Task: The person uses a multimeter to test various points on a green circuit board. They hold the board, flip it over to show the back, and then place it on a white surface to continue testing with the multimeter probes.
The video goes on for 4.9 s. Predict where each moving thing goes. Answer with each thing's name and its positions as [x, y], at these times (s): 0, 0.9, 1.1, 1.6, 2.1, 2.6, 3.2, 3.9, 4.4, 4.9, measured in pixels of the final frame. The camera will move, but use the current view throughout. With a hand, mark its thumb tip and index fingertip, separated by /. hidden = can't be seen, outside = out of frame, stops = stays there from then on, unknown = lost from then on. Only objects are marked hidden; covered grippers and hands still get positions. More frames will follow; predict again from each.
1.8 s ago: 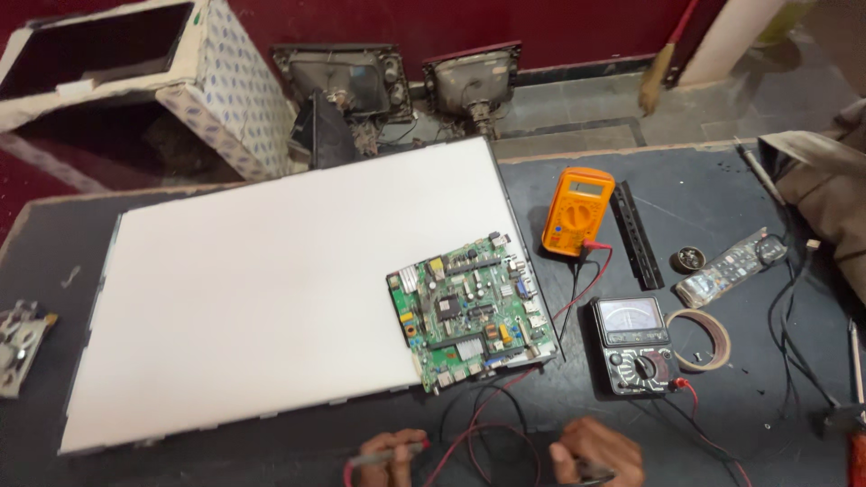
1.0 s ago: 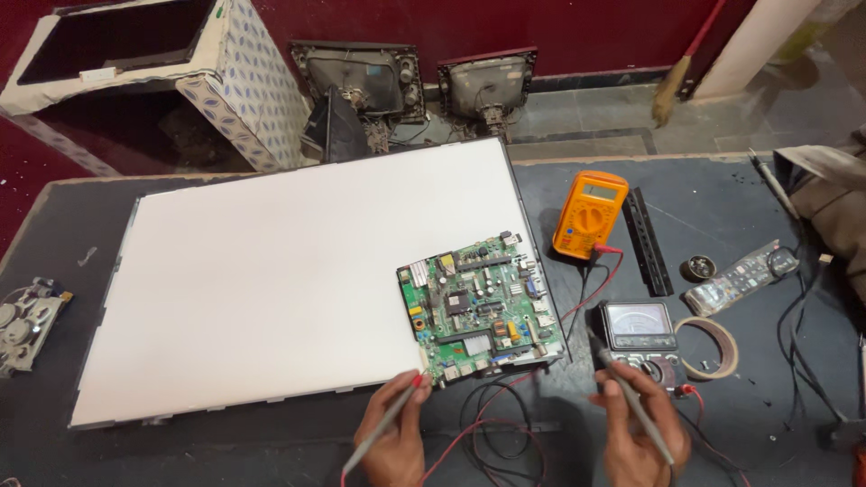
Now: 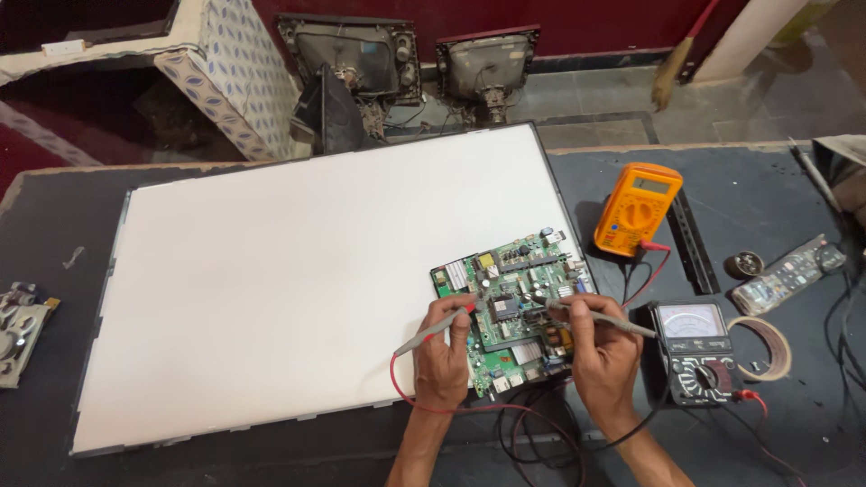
grey multimeter probe with red tip and red lead: [434, 329] [440, 333] [439, 335] [442, 338] [436, 332] [431, 331] [428, 332] [426, 334] [432, 345] [488, 404]
grey multimeter probe with black lead: [602, 318] [586, 336] [587, 336] [623, 341] [614, 334] [609, 335] [607, 335] [607, 333] [606, 334] [645, 334]
left hand: [465, 311]/[470, 300] [473, 316]/[471, 301] [472, 317]/[470, 303] [475, 320]/[478, 308] [471, 317]/[472, 304] [466, 315]/[469, 303] [463, 316]/[467, 304] [460, 324]/[468, 327] [470, 331]/[474, 329] [519, 373]/[513, 359]
right hand: [576, 305]/[565, 303] [564, 320]/[554, 316] [564, 321]/[555, 317] [606, 325]/[593, 322] [592, 318]/[580, 320] [587, 320]/[575, 319] [584, 318]/[572, 318] [584, 318]/[572, 317] [583, 318]/[572, 318] [633, 320]/[618, 317]

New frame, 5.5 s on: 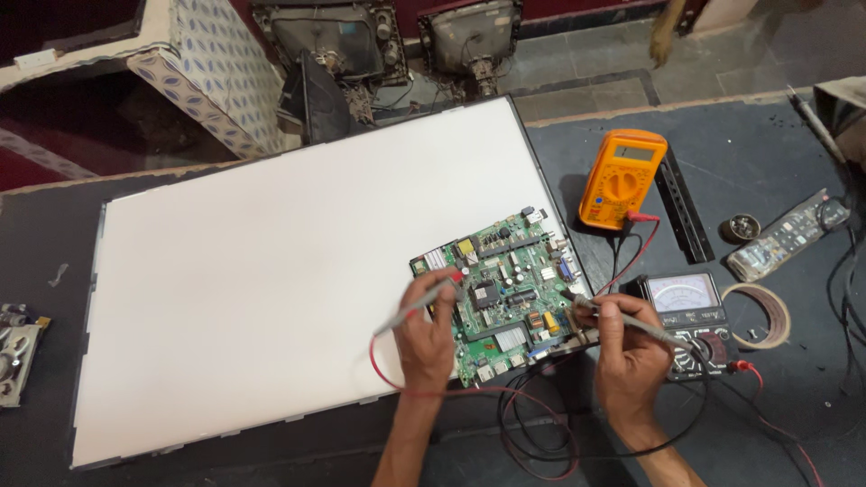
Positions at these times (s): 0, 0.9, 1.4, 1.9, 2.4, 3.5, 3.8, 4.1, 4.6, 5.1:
grey multimeter probe with red tip and red lead: [419, 303] [436, 284] [424, 326] hidden hidden [648, 294] [588, 264] [574, 266] [567, 279] [601, 264]
grey multimeter probe with black lead: [628, 321] [590, 294] [682, 313] [556, 382] [518, 397] [413, 270] [410, 276] [411, 279] [421, 286] [424, 287]
left hand: [450, 285]/[451, 275] [461, 267]/[459, 259] [420, 289]/[413, 279] [511, 345]/[511, 324] [518, 383]/[542, 330] [440, 260]/[451, 256] [436, 266]/[449, 261] [437, 268]/[449, 264] [447, 272]/[455, 264] [448, 273]/[452, 265]
right hand: [607, 306]/[600, 303] [564, 283]/[556, 281] [632, 294]/[644, 276] [532, 363]/[513, 307] [550, 399]/[520, 352] [640, 304]/[639, 274] [585, 258]/[579, 258] [566, 258]/[572, 259] [547, 267]/[546, 254] [574, 254]/[563, 255]

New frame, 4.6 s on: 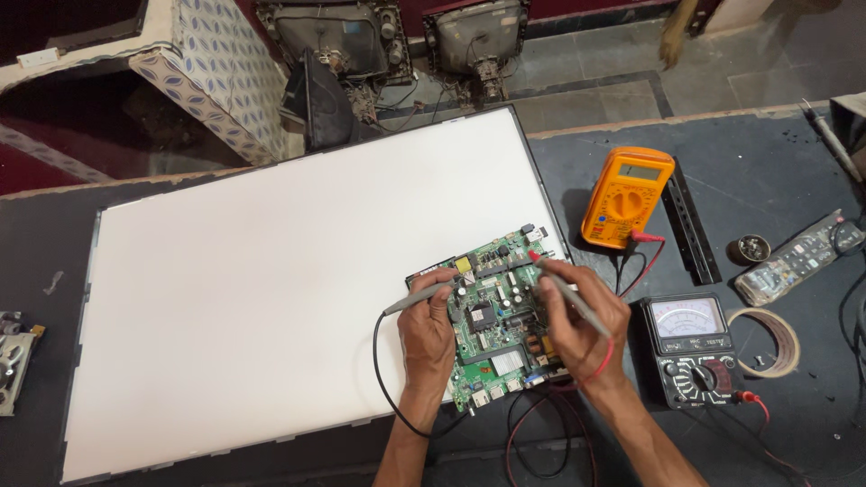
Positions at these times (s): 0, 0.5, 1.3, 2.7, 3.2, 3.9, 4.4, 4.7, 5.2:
grey multimeter probe with red tip and red lead: [568, 294] [604, 278] [616, 277] [586, 286] stops
right hand: [548, 281]/[547, 267] [577, 267]/[566, 268] [595, 265]/[580, 268] [562, 275]/[557, 272] stops

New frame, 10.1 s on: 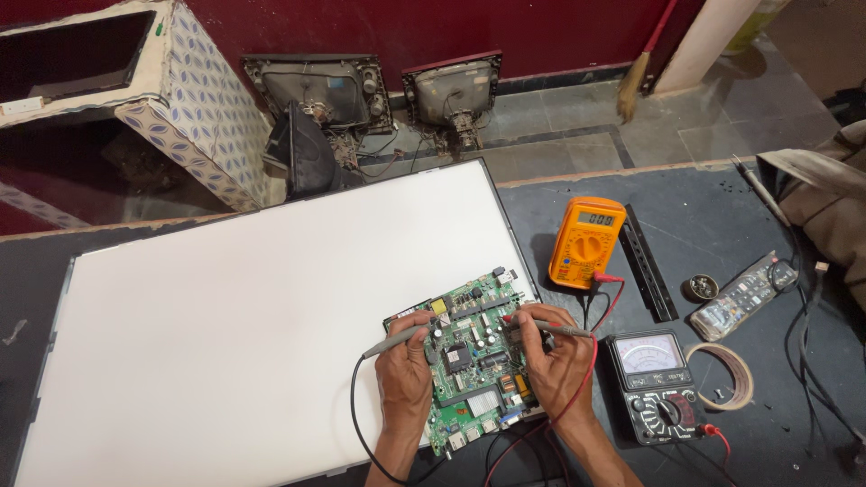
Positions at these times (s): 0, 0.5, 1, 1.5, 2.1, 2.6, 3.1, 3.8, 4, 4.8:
grey multimeter probe with red tip and red lead: [548, 326] [555, 327] [552, 328] [549, 326] [549, 325] [549, 324] [581, 326] [597, 348] [597, 349] [627, 404]
grey multimeter probe with black lead: [396, 340] [396, 340] [395, 341] [394, 340] [394, 337] [394, 336] [396, 338] [395, 346] [396, 351] [376, 363]
left hand: [422, 324]/[428, 318] [422, 324]/[429, 319] [421, 324]/[429, 319] [421, 322]/[429, 317] [422, 322]/[429, 315] [421, 322]/[429, 315] [422, 323]/[430, 317] [424, 331]/[430, 326] [425, 333]/[433, 326] [405, 345]/[414, 337]
right hand: [524, 316]/[520, 314] [532, 316]/[525, 315] [528, 316]/[523, 314] [526, 315]/[522, 312] [523, 317]/[520, 311] [524, 318]/[521, 310] [553, 312]/[545, 305] [572, 332]/[563, 329] [573, 332]/[564, 327] [595, 385]/[587, 378]

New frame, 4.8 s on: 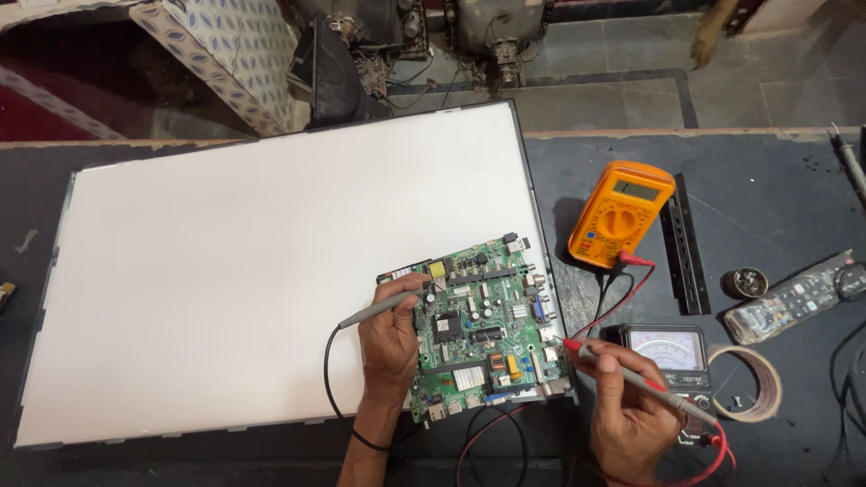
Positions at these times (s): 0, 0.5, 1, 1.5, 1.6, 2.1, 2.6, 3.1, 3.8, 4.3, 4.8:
grey multimeter probe with red tip and red lead: [640, 383] [639, 397] [629, 391] [617, 390] [621, 371] [603, 363] [584, 373] [580, 371] [577, 374] stops
grey multimeter probe with black lead: [380, 307] [394, 303] [392, 307] [398, 309] [399, 308] [402, 313] stops
left hand: [412, 293]/[423, 284] [427, 289]/[437, 281] [423, 294]/[436, 286] [431, 296]/[442, 288] [432, 295]/[444, 286] [434, 298]/[446, 291] stops
right hand: [609, 358]/[601, 350] [608, 369]/[599, 360] [594, 363]/[590, 355] [581, 361]/[575, 358] [584, 348]/[577, 341] [571, 338]/[562, 332] [552, 343]/[548, 343] [546, 343]/[545, 341] stops

